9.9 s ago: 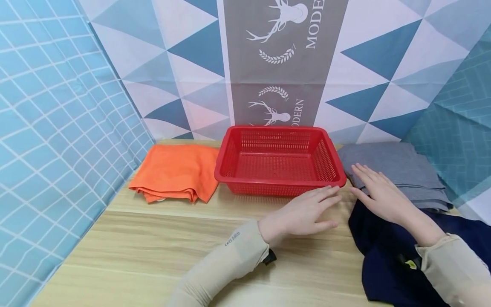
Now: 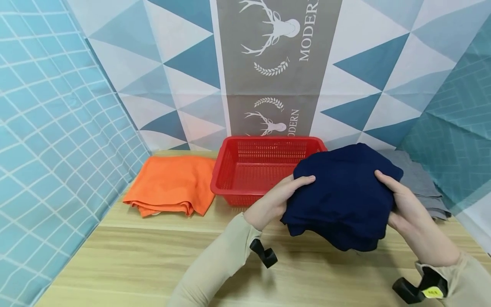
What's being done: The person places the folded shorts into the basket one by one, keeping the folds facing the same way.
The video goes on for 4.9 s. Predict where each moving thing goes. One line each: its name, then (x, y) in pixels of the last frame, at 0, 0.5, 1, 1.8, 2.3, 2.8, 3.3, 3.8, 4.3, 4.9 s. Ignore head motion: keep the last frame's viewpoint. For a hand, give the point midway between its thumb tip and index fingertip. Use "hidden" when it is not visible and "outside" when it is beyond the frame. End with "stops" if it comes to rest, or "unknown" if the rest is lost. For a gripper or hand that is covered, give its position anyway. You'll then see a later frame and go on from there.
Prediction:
navy folded shorts: (342, 196) (322, 186) (308, 180) (290, 172) (284, 167) (279, 163) (277, 161) (277, 160) (277, 163) (277, 168)
left hand: (312, 175) (294, 166) (281, 161) (263, 153) (258, 150) (254, 144) (253, 142) (254, 144) (253, 151) (250, 159)

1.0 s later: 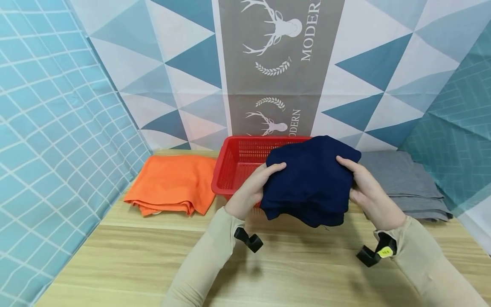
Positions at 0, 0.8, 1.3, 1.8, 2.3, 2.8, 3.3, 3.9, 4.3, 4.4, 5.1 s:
navy folded shorts: (309, 181) (291, 170) (286, 165) (281, 160) (278, 158) (279, 157) (279, 160) (279, 165) stops
left hand: (282, 161) (264, 153) (260, 150) (255, 144) (254, 142) (255, 144) (254, 151) (251, 159) (247, 157) (246, 158) (238, 162)
right hand: (333, 159) (314, 149) (308, 145) (305, 139) (301, 136) (299, 140) (298, 148) (301, 161) (307, 161) (307, 161) (306, 164)

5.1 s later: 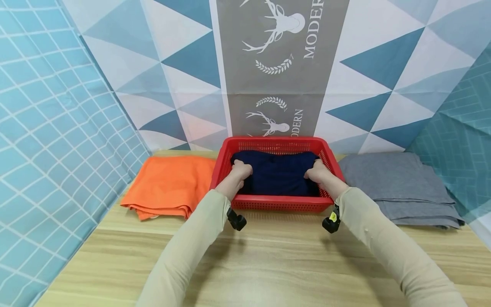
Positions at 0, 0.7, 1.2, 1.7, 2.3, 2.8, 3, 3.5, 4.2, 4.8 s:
left hand: (238, 165) (251, 175) (252, 172) (260, 168) (275, 166) (294, 171) (300, 177) (322, 192) (345, 220) (354, 230)
right hand: (309, 167) (306, 169) (305, 170) (310, 167) (315, 165) (329, 166) (334, 168) (352, 171) (371, 179) (390, 186)

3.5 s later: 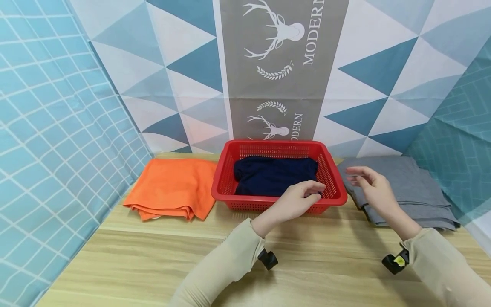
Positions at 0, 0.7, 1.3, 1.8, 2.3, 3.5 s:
left hand: (321, 192) (343, 220) (352, 230) (351, 229) (356, 231) (360, 218)
right hand: (350, 173) (368, 181) (387, 188) (398, 190) (416, 190) (433, 187)

